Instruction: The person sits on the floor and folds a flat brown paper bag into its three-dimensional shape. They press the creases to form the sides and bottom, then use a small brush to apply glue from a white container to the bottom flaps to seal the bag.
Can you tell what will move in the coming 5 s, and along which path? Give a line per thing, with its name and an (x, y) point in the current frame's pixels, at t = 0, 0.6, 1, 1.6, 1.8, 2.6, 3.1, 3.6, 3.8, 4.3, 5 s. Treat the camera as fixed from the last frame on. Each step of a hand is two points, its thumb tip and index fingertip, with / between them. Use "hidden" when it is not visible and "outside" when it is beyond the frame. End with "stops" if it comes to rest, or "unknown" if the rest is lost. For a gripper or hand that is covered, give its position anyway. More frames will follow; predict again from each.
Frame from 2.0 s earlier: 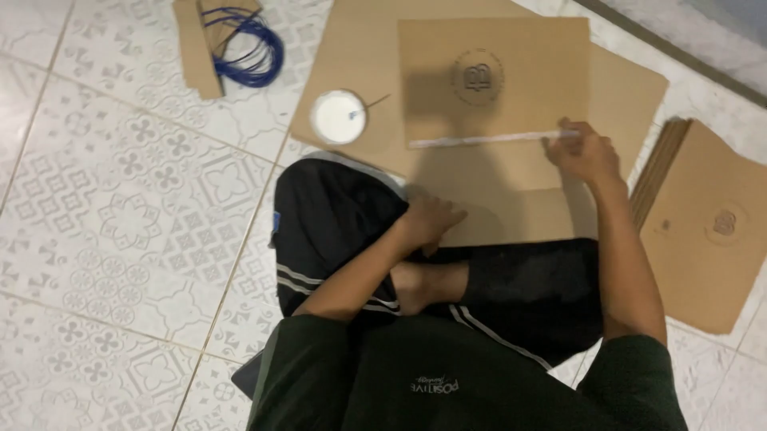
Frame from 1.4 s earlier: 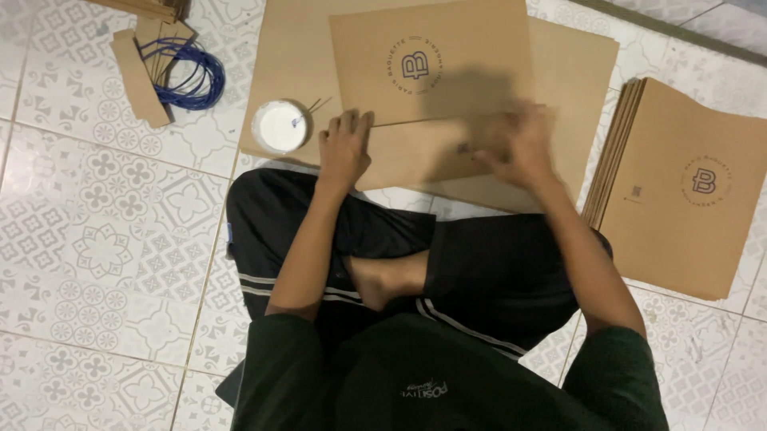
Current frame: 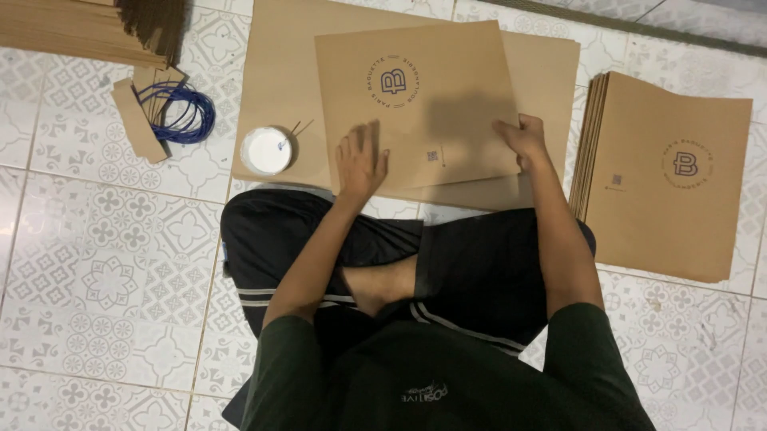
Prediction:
brown paper bag with logo: (417, 108) (449, 121) (419, 142) (422, 152) (426, 176) (434, 184) (435, 189) (442, 192) stops
left hand: (388, 150)/(371, 123) (427, 158)/(424, 156) (353, 153)/(340, 141) (338, 152)/(320, 144) (365, 165)/(338, 149) (391, 129)/(383, 104) (371, 119)/(365, 113) (400, 138)/(407, 115) (412, 149)/(413, 117) (419, 167)/(410, 115) (403, 131)/(399, 116)
right hand: (493, 123)/(497, 119) (522, 160)/(527, 169) (419, 315)/(403, 289) (500, 159)/(507, 131) (497, 202)/(501, 174) (462, 130)/(469, 104) (500, 121)/(502, 104) (490, 125)/(504, 103) (469, 136)/(470, 109) (423, 145)/(420, 117) (487, 122)/(492, 100)

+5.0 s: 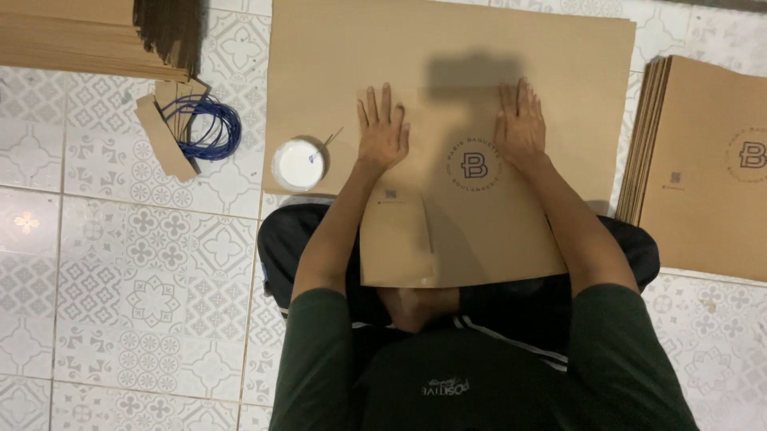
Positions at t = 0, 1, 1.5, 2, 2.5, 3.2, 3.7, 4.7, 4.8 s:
brown paper bag with logo: (453, 186) (442, 182) (453, 181) (452, 156) (451, 144) (450, 138) (457, 134) (462, 127) (463, 127)
left hand: (408, 124)/(403, 107) (427, 156)/(398, 89) (429, 141)/(409, 93) (408, 125)/(401, 99) (409, 93)/(412, 88) (395, 109)/(390, 80) (424, 126)/(423, 92) (438, 162)/(420, 85) (437, 158)/(421, 84)
right hand: (499, 110)/(504, 85) (405, 77)/(417, 45) (440, 112)/(440, 85) (480, 116)/(487, 86) (497, 92)/(492, 69) (505, 99)/(512, 73) (447, 109)/(443, 84) (453, 164)/(431, 147) (450, 164)/(430, 145)

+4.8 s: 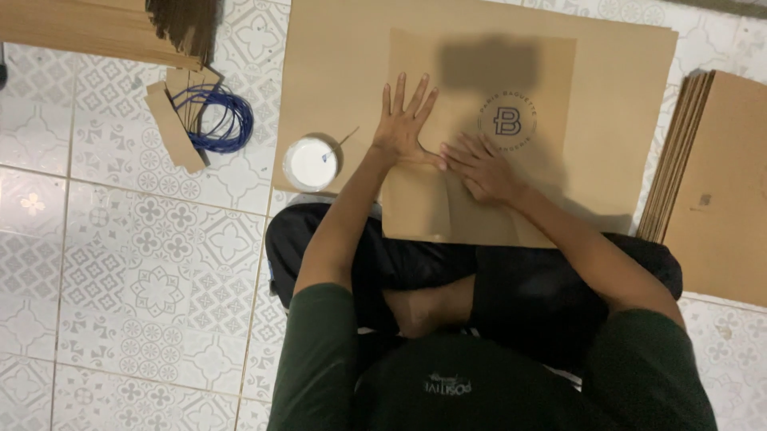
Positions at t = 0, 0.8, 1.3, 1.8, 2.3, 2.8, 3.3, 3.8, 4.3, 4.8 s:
brown paper bag with logo: (477, 138) (482, 98) (481, 95) (478, 96) (477, 96) (472, 95) (474, 88) stops
left hand: (447, 170)/(436, 88) (435, 124)/(433, 94) (432, 140)/(433, 112) (437, 152)/(439, 119) (442, 177)/(433, 115) (439, 163)/(428, 114) (433, 147)/(430, 114) (441, 180)/(448, 130) (439, 161)/(449, 128) (440, 171)/(445, 129)
right hand: (461, 174)/(441, 155) (519, 125)/(522, 96) (541, 135)/(537, 113) (475, 137)/(476, 108) (449, 145)/(435, 120) (447, 191)/(435, 180) (530, 130)/(541, 108) (514, 140)/(534, 108) (459, 166)/(460, 134) (444, 169)/(441, 135)

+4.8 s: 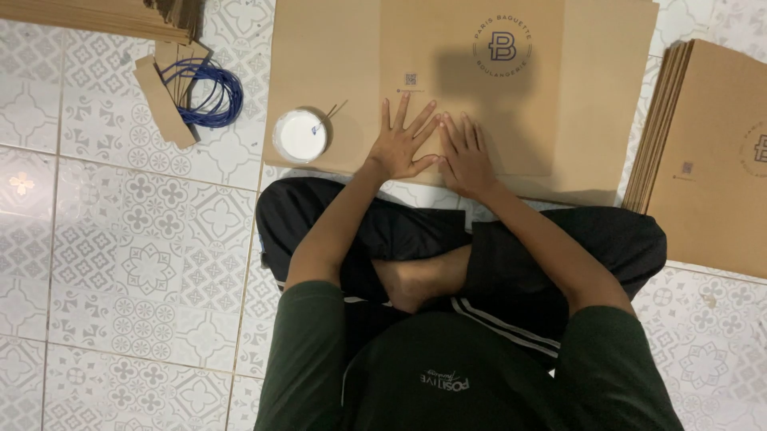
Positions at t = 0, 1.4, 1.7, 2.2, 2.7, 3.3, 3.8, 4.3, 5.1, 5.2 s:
brown paper bag with logo: (470, 74) (464, 71) (468, 75) (472, 73) (473, 74) (470, 74) (481, 67) (475, 70) (568, 97) (612, 107)
left hand: (437, 160)/(442, 117) (436, 184)/(424, 105) (435, 148)/(429, 105) (436, 150)/(441, 112) (438, 153)/(442, 113) (442, 175)/(434, 109) (443, 144)/(442, 100) (394, 108)/(384, 100) (414, 96)/(416, 90) (450, 91)/(453, 83)
right hand: (441, 158)/(437, 123) (429, 154)/(435, 100) (424, 186)/(436, 121) (513, 124)/(528, 97) (444, 147)/(442, 115) (442, 164)/(423, 147) (497, 131)/(490, 132) (544, 114)/(550, 100) (654, 157)/(670, 132) (679, 195)/(706, 165)

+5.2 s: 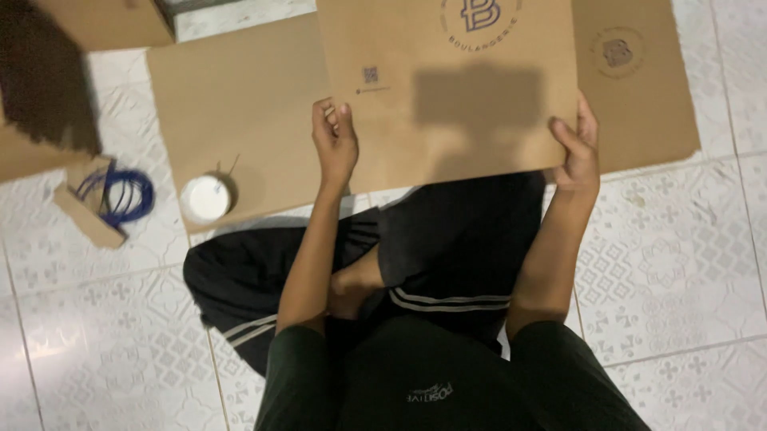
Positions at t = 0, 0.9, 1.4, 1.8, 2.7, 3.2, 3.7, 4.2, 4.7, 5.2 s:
brown paper bag with logo: (451, 72) (594, 90) (585, 96) (599, 96) (633, 96) stops
large brown printed paper sheet: (252, 114) (252, 114) (252, 114) (252, 114) (354, 92) (346, 95) (387, 97) (335, 114) (345, 112) (333, 115)
white glue container with brush: (206, 199) (206, 199) (206, 199) (206, 199) (206, 199) (206, 199) (206, 199) (206, 199) (282, 193) (229, 211)
left hand: (337, 112)/(337, 104) (524, 133)/(505, 111) (511, 139)/(498, 118) (522, 136)/(507, 117) (465, 168)/(472, 135) (467, 147)/(461, 127) (362, 118)/(368, 121) (315, 146)/(305, 138) (321, 214)/(248, 174) (258, 208)/(190, 209)
right hand: (554, 119)/(568, 86) (597, 149)/(636, 142) (583, 166)/(629, 173) (580, 172)/(627, 174) (488, 118)/(508, 99) (493, 103)/(493, 78) (385, 141)/(382, 127) (355, 156)/(356, 124) (359, 179)/(355, 142) (350, 182)/(349, 146)

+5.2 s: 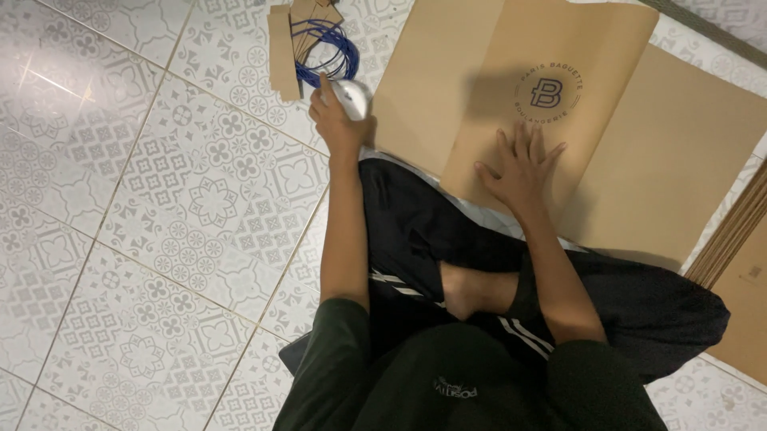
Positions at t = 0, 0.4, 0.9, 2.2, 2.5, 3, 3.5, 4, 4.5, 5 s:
large brown printed paper sheet: (515, 93) (513, 96) (518, 93) (659, 127) (625, 128) (541, 167) (536, 169) (537, 171) (542, 164) (525, 157)
white glue container with brush: (348, 101) (350, 124) stops
left hand: (372, 118)/(321, 74) (409, 114)/(362, 69) (516, 173)/(499, 155) (621, 214)/(678, 215) (531, 196)/(535, 189) (508, 226)/(504, 230) (473, 211)/(467, 217) (475, 225)/(469, 227) (469, 217)/(472, 216) (442, 178)/(444, 183)
right hand: (476, 163)/(499, 130) (476, 162)/(495, 132) (520, 156)/(518, 150) outside/(764, 221) (621, 227)/(615, 218) (530, 234)/(528, 226) (536, 238)/(530, 239) (487, 227)/(480, 231) (481, 220)/(473, 223) (541, 226)/(546, 232)

